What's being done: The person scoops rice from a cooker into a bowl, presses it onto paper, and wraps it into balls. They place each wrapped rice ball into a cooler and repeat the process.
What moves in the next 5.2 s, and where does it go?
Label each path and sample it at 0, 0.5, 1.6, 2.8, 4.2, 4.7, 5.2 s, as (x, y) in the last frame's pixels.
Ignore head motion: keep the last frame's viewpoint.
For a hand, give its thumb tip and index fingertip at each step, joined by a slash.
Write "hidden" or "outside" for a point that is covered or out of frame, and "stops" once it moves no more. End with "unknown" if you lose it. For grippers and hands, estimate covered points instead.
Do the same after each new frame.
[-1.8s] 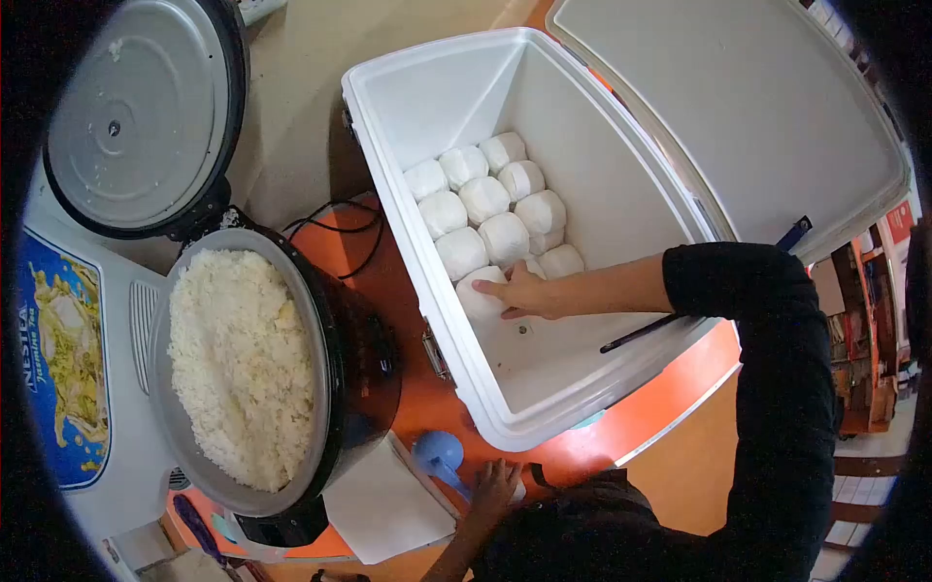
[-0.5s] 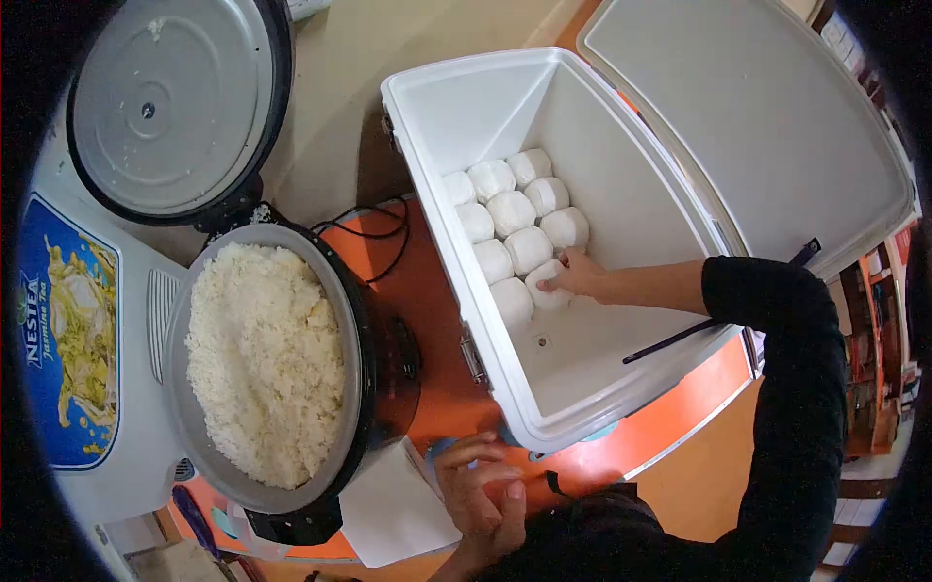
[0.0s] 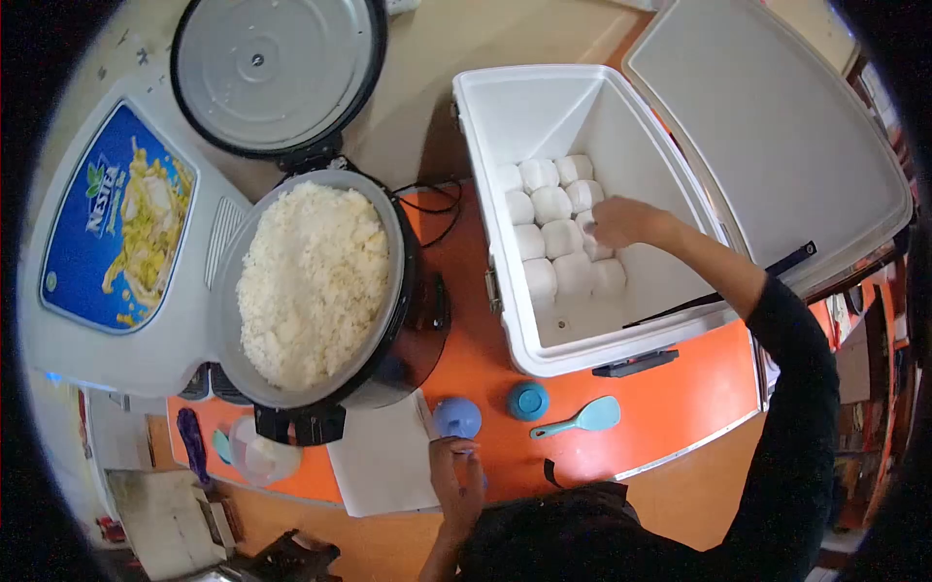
blue rice scoop: (457, 420) (454, 427) (322, 340) (301, 352) (360, 454) (419, 459) (450, 431)
left hand: (473, 455)/(471, 449) (313, 482)/(300, 478) (309, 440)/(292, 432) (307, 438)/(292, 435) (375, 489)/(333, 432) (370, 503)/(352, 481) (354, 494)/(353, 493)
right hand: (585, 228)/(608, 229) (460, 470)/(456, 432) (313, 348)/(314, 319) (289, 353)/(302, 327) (351, 457)/(362, 435) (415, 461)/(433, 441) (396, 504)/(380, 486)

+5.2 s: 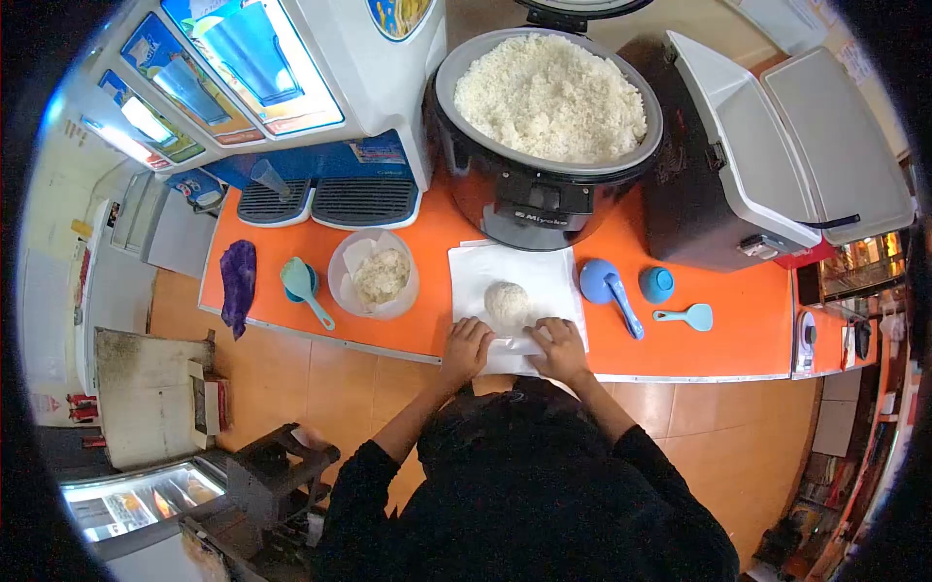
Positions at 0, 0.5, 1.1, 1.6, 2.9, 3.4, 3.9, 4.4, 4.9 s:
blue rice scoop: (604, 287) (604, 287) (604, 287) (604, 287) (604, 287) (604, 287) (604, 287) (604, 287) (669, 243)
paper-wrapped rice ball: (507, 304) (505, 305) (508, 316) (512, 312) (512, 313) (512, 315) (531, 320) (521, 324) (619, 343)
left hand: (492, 338)/(489, 337) (456, 292)/(457, 308) (461, 333)/(466, 341) (468, 318)/(479, 304) (484, 322)/(492, 312) (490, 339)/(487, 324) (520, 305)/(513, 299) (531, 311)/(522, 306) (622, 352)/(620, 320)
right hand: (533, 357)/(528, 330) (554, 284)/(554, 292) (520, 343)/(508, 311) (523, 347)/(512, 313) (540, 319)/(540, 305) (533, 325)/(535, 314) (552, 327)/(542, 298) (553, 338)/(548, 312) (674, 265)/(686, 254)

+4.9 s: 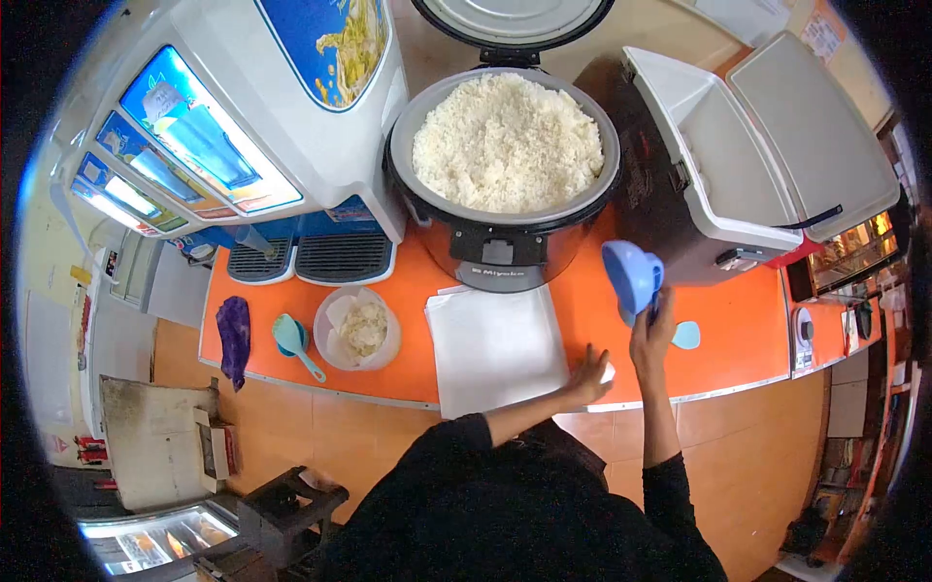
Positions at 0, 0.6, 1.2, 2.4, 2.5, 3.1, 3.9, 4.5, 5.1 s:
blue rice scoop: (633, 276) (526, 96) (495, 155) (488, 98) (465, 129) (480, 187) (506, 360) (474, 352) (506, 345)
paper-wrapped rice ball: (603, 372) (635, 353) stops
left hand: (608, 380)/(603, 349) (609, 332)/(598, 306) (493, 250)/(449, 227) (493, 257)/(463, 235) (491, 254)/(459, 233) (493, 255)/(460, 233) (478, 383)/(454, 323) stops
right hand: (641, 298)/(653, 284) (556, 90)/(552, 81) (534, 147)/(531, 141) (523, 101)/(521, 82) (504, 120)/(491, 101) (509, 185)/(521, 169) (520, 382)/(520, 388) (470, 358)/(485, 333) (514, 337)/(519, 330)

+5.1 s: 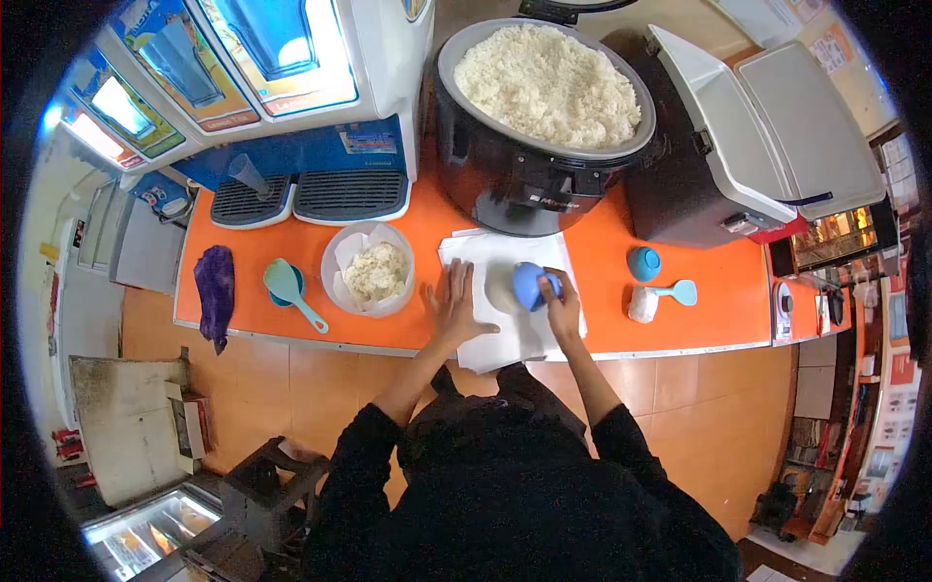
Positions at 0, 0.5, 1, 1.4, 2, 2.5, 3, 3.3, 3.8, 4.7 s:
blue rice scoop: (533, 287) (602, 273) stops
paper-wrapped rice ball: (501, 290) (501, 290) (510, 298) (502, 305) (503, 302) (509, 292) (510, 300) (509, 300) (507, 296) (533, 304)
left hand: (495, 328)/(469, 265) (504, 337)/(499, 334) (478, 305)/(469, 314) (454, 311)/(457, 325) (467, 298)/(467, 296) (505, 284)/(516, 269) (514, 332)/(523, 306) (495, 322)/(496, 310) (482, 294)/(485, 282) (533, 290)/(512, 282)
right hand: (543, 278)/(545, 273) (572, 288)/(587, 262) (560, 280)/(562, 287) (558, 279)/(562, 271) (521, 328)/(507, 297) (526, 326)/(514, 299) (531, 327)/(525, 309) (540, 318)/(538, 305) (537, 291)/(533, 270) (553, 314)/(554, 285)

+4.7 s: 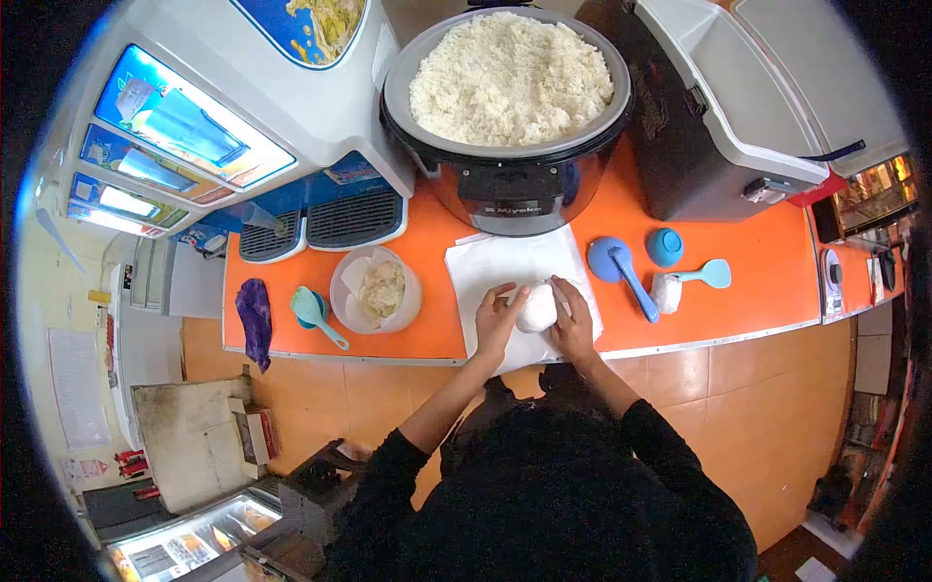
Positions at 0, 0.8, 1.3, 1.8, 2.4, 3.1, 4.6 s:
blue rice scoop: (613, 265) (613, 265) (613, 265) (569, 22) (464, 57) (496, 94) (528, 65)
paper-wrapped rice ball: (536, 307) (660, 326) (699, 313) stops
left hand: (527, 295)/(511, 286) (637, 301)/(629, 290) (512, 324)/(502, 300) (490, 257)/(455, 230) (512, 186)/(449, 162) (511, 188)/(457, 165) (506, 236)/(450, 215)
right hand: (556, 316)/(551, 287) (675, 319)/(667, 310) (649, 284)/(670, 263) (614, 40)/(615, 4) (484, 42)/(478, 33) (515, 79)/(520, 67) (567, 85)/(567, 99)

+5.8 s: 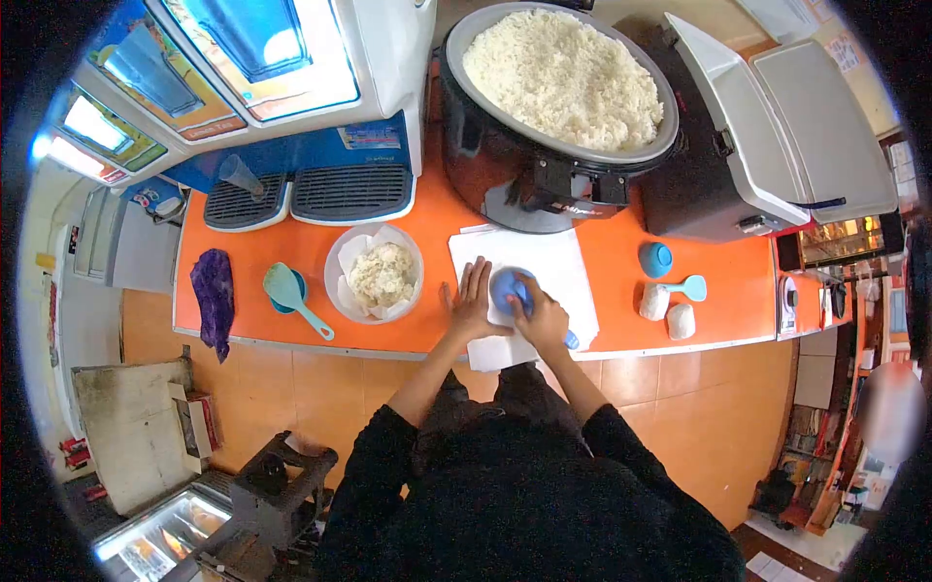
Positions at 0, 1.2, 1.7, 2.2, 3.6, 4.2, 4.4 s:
blue rice scoop: (513, 292) (608, 269) stops
left hand: (509, 341)/(486, 267) (502, 334)/(493, 330) (457, 296)/(457, 310) (471, 288)/(470, 285) (521, 327)/(532, 300) (490, 310)/(496, 303) (490, 292)/(493, 279)
right hand: (515, 298)/(524, 277) (577, 296)/(576, 292) (576, 278)/(583, 261) (531, 319)/(520, 288) (580, 275)/(570, 258) (548, 295)/(543, 279) (545, 285)/(542, 259)

